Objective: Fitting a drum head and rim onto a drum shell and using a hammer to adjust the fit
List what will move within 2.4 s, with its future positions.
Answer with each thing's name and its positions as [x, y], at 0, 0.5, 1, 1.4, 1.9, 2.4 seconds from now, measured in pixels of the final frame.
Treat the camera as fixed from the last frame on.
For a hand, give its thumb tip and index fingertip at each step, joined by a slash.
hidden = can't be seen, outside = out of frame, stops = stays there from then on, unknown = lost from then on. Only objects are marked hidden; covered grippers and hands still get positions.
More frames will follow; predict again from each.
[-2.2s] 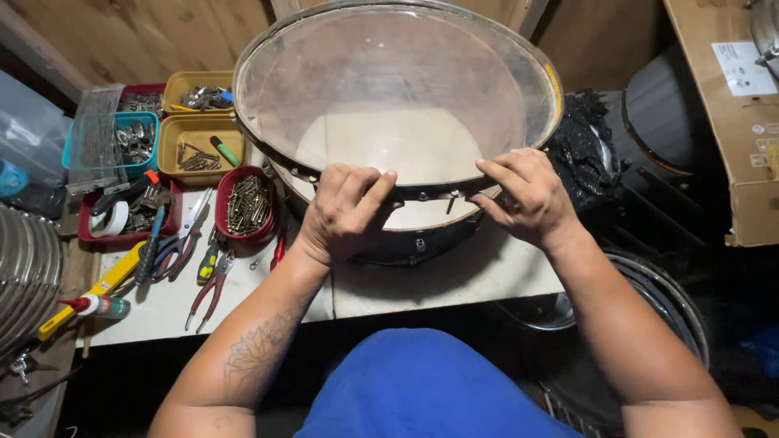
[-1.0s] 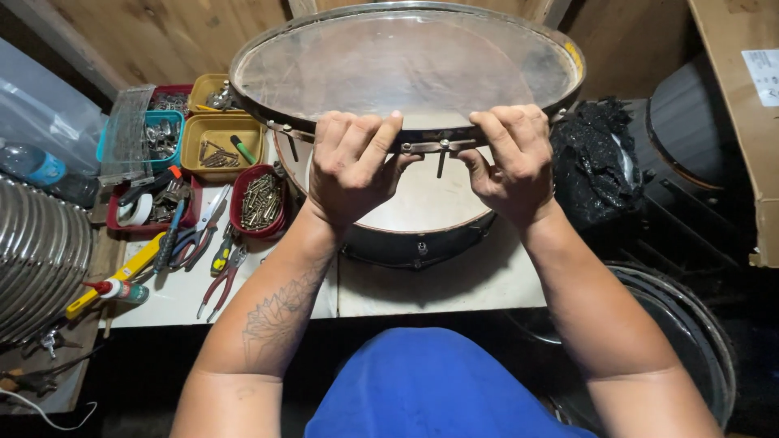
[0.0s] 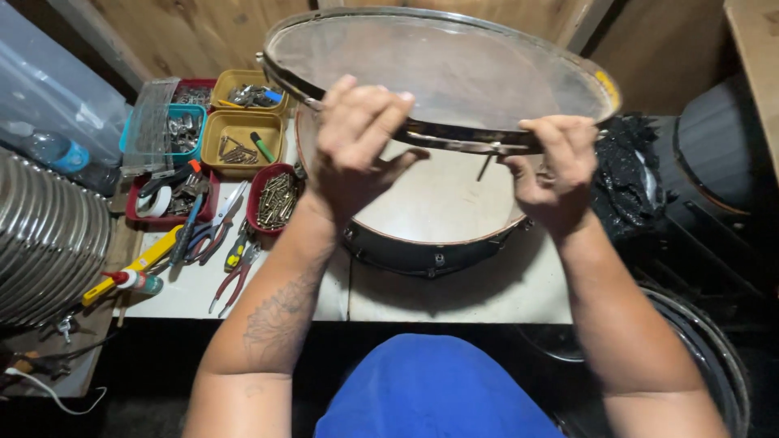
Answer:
clear drum head with metal rim: [438, 80] [443, 82] [437, 91] [426, 102] stops
left hand: [423, 156]/[408, 98] [406, 149]/[378, 103] [245, 166]/[245, 182] [292, 254]/[281, 251] [237, 277]/[227, 275] [235, 246]/[225, 243]
right hand: [508, 153]/[524, 125] [514, 159]/[530, 121] [498, 176]/[516, 145] [473, 191]/[491, 166] [473, 195]/[493, 173] [468, 199]/[489, 174]

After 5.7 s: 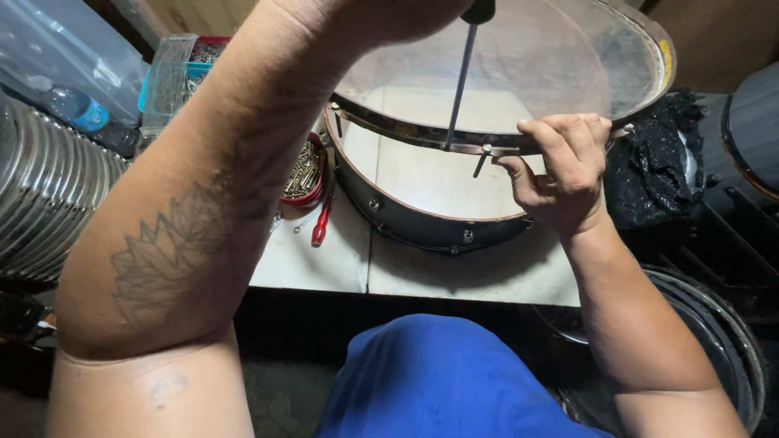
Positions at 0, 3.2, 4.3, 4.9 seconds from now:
clear drum head with metal rim: [493, 63] [497, 57] [482, 85] [476, 100]
screwdriver with dark green and yellow handle: [471, 36] [49, 98] [235, 221] [222, 245]
left hand: outside outside [234, 229]/[223, 226] [348, 149]/[330, 154]
right hand: [499, 161]/[521, 126] [544, 144]/[570, 102] [523, 203]/[541, 185] [487, 233]/[496, 221]

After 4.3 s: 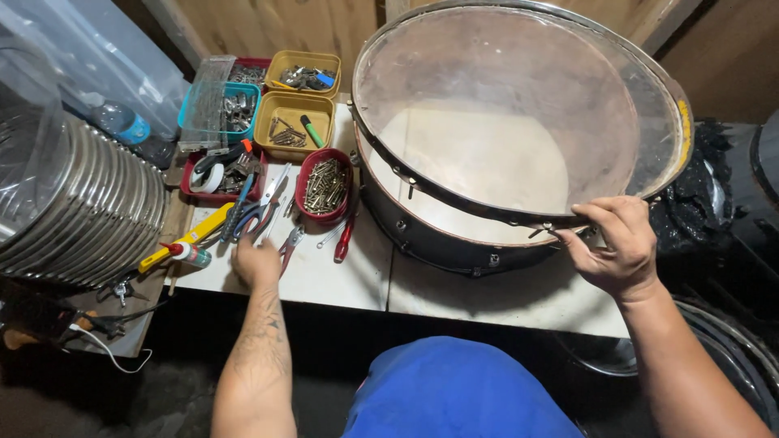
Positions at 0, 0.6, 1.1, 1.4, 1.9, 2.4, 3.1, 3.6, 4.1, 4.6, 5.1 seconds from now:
clear drum head with metal rim: [521, 112] [510, 125] [517, 120] [516, 120] [523, 118] [528, 116] [523, 115] [492, 122] [467, 120] [465, 119] [486, 120]
screwdriver with dark green and yellow handle: [263, 231] [247, 254] stops
left hand: [265, 239]/[254, 236] [381, 167]/[363, 171] [377, 167]/[358, 172] [377, 170]/[363, 175] [376, 184]/[375, 186] [373, 183]/[374, 185] [376, 182]/[373, 191] [374, 169]/[377, 179] [381, 172]/[373, 186] [380, 172]/[375, 189] [369, 160]/[362, 175]
right hand: [558, 227]/[578, 210] [519, 255]/[528, 243] [517, 260]/[527, 244] [645, 192]/[664, 179] [622, 190]/[627, 178] [624, 188]/[631, 177] [626, 192]/[669, 169] [448, 250]/[444, 222] [441, 242]/[439, 224] [451, 229]/[462, 216] [577, 220]/[586, 223]

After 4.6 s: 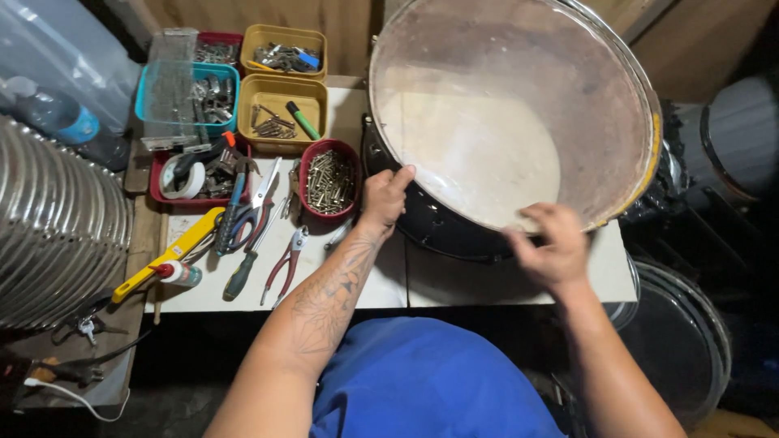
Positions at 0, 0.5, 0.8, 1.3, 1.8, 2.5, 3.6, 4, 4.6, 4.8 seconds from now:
clear drum head with metal rim: [514, 114] [524, 114] [519, 114] [519, 110] [518, 121] [518, 124] [521, 134] [524, 132] [514, 134] [517, 133]
left hand: [411, 170]/[404, 188] [405, 159]/[398, 175] [404, 178]/[394, 192] [410, 185]/[400, 201] [427, 198]/[409, 215] [364, 105]/[346, 121] outside/[383, 23] outside/[402, 25] outside outside
right hand: [506, 229]/[520, 215] [606, 208]/[610, 209] [607, 202]/[618, 201] [614, 201]/[628, 201] [605, 213]/[618, 209] [658, 151]/[650, 159] [647, 147]/[666, 150] stops

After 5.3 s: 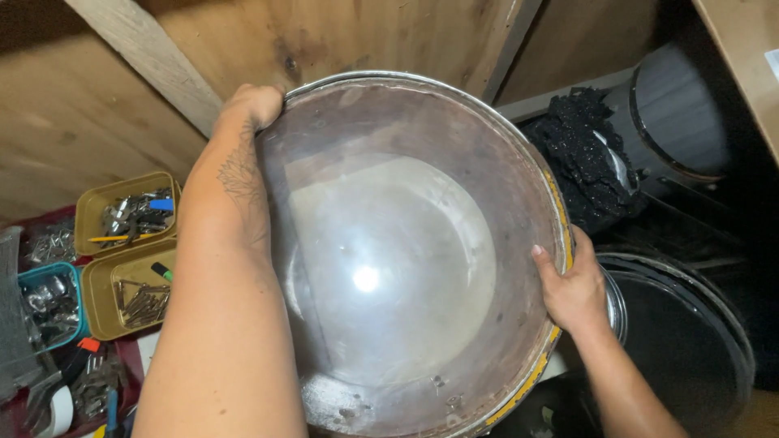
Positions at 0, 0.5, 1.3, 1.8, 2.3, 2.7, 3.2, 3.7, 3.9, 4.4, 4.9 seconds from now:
clear drum head with metal rim: [389, 255] [366, 255] [360, 249] [358, 252] [352, 237] [354, 238] [359, 232] [371, 240] [379, 238] [411, 248] [415, 241]
black wooden drum shell: [387, 263] [387, 263] [387, 263] [387, 263] [387, 263] [387, 263] [387, 263] [387, 263] [381, 265] [411, 266] [415, 254]
left hand: [280, 86]/[259, 100] [369, 55]/[351, 69] [387, 59]/[368, 69] [326, 118]/[313, 100] [161, 344]/[139, 339] [202, 371]/[193, 366] [207, 359]/[202, 360] [221, 350]/[210, 339] [241, 354]/[224, 345] outside [231, 402]/[231, 396]
right hand: [538, 249]/[566, 229] [535, 248]/[567, 225] [547, 237]/[576, 223] [570, 235]/[558, 241] [560, 188]/[553, 219] [564, 184]/[560, 213] [600, 248]/[570, 249] [487, 402]/[513, 367] [487, 380]/[533, 348] [607, 285]/[587, 258] [672, 293]/[635, 291]

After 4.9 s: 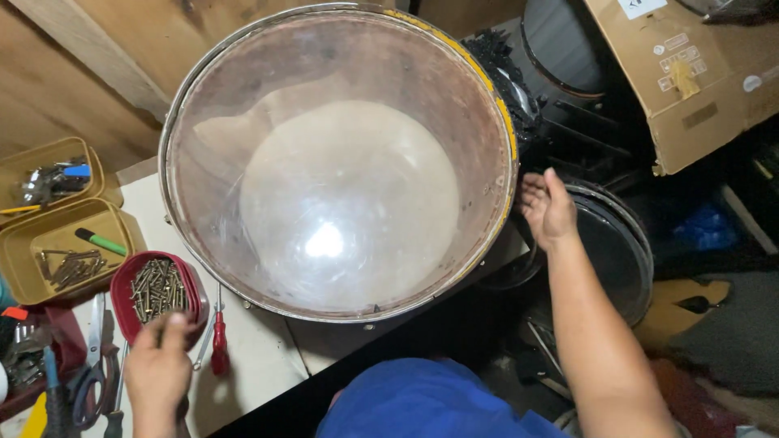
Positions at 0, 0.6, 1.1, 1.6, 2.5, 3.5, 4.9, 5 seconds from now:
clear drum head with metal rim: [338, 162] [338, 161] [338, 165] [338, 168] [341, 151] [336, 113] [350, 124] [355, 127]
left hand: [177, 317]/[179, 319] [190, 242]/[195, 241] [217, 257]/[194, 259] [238, 276]/[221, 274] [181, 273]/[194, 278] [156, 235]/[187, 237] [143, 246]/[146, 271] [153, 251]/[160, 268]
right hand: [551, 171]/[527, 178] [509, 195]/[506, 187] [515, 197]/[505, 196] [512, 198]/[503, 198] [558, 207]/[551, 165] [596, 145]/[561, 53] [616, 147]/[590, 58] [621, 155]/[587, 72]

